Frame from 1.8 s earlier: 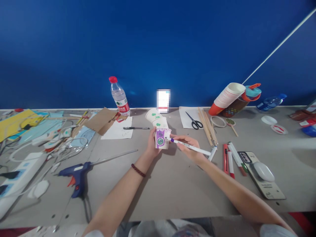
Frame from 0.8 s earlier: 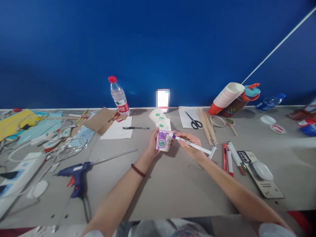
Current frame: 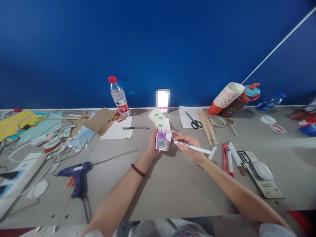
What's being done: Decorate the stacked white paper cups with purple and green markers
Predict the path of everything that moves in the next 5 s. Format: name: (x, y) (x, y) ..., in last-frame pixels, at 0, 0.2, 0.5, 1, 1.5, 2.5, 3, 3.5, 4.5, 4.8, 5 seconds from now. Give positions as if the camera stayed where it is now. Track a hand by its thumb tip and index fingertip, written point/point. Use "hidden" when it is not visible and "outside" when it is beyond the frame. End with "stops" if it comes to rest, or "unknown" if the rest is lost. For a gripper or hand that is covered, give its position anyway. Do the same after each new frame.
stacked white paper cups with purple and green decoration: (162, 129) (162, 128) (163, 129) (163, 129) (162, 129) (156, 126) stops
left hand: (158, 127)/(168, 129) (158, 127)/(167, 128) (158, 128)/(169, 131) (159, 127)/(170, 132) (158, 127)/(167, 128) (152, 125)/(162, 126) stops
right hand: (176, 144)/(173, 142) (175, 144)/(172, 143) (178, 140)/(175, 139) (178, 140)/(175, 138) (176, 144)/(173, 142) (175, 144)/(172, 142) (173, 146)/(170, 144) (172, 148)/(169, 146) (172, 150)/(169, 149) (172, 147)/(169, 145) (173, 149)/(169, 147)

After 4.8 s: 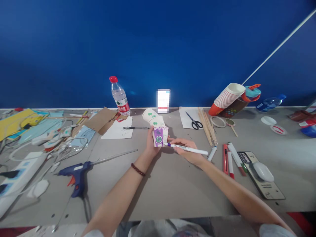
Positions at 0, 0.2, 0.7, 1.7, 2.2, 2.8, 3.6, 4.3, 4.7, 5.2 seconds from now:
stacked white paper cups with purple and green decoration: (158, 126) (158, 126) (158, 126) (159, 126) (159, 126) (159, 126) (159, 127) (163, 129) stops
purple marker with white barrel: (187, 149) (187, 149) (187, 149) (186, 149) (186, 149) (186, 148) (187, 149) (193, 143) stops
left hand: (154, 125)/(164, 127) (154, 125)/(164, 127) (154, 125)/(163, 127) (155, 125)/(162, 127) (155, 125)/(162, 127) (156, 125)/(162, 127) (156, 125)/(163, 128) (158, 127)/(168, 130) (160, 128)/(169, 130) (161, 128)/(169, 131)
right hand: (173, 147)/(169, 145) (173, 149)/(169, 147) (173, 148)/(169, 147) (173, 148)/(170, 147) (173, 148)/(170, 146) (173, 148)/(170, 147) (173, 149)/(170, 148) (180, 140)/(177, 138) stops

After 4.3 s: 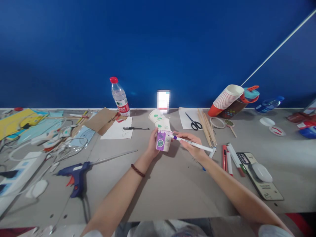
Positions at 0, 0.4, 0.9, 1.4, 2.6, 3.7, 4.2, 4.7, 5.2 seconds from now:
purple marker with white barrel: (192, 144) (192, 144) (192, 143) (192, 144) (188, 151) (192, 144) (190, 146) (188, 150) (189, 148)
right hand: (179, 140)/(177, 138) (179, 140)/(176, 138) (178, 139)/(176, 137) (179, 140)/(175, 138) (173, 152)/(170, 149) (178, 140)/(175, 137) (175, 144)/(172, 142) (174, 151)/(170, 148) (175, 147)/(171, 145)

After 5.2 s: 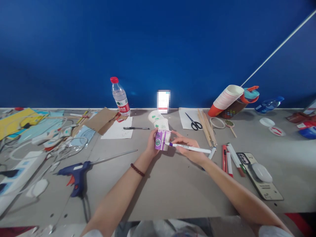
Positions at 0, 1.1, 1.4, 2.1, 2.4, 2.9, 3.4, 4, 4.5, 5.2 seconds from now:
right hand: (175, 147)/(171, 145) (176, 143)/(172, 141) (175, 147)/(171, 144) (174, 151)/(170, 149) (177, 141)/(174, 139) stops

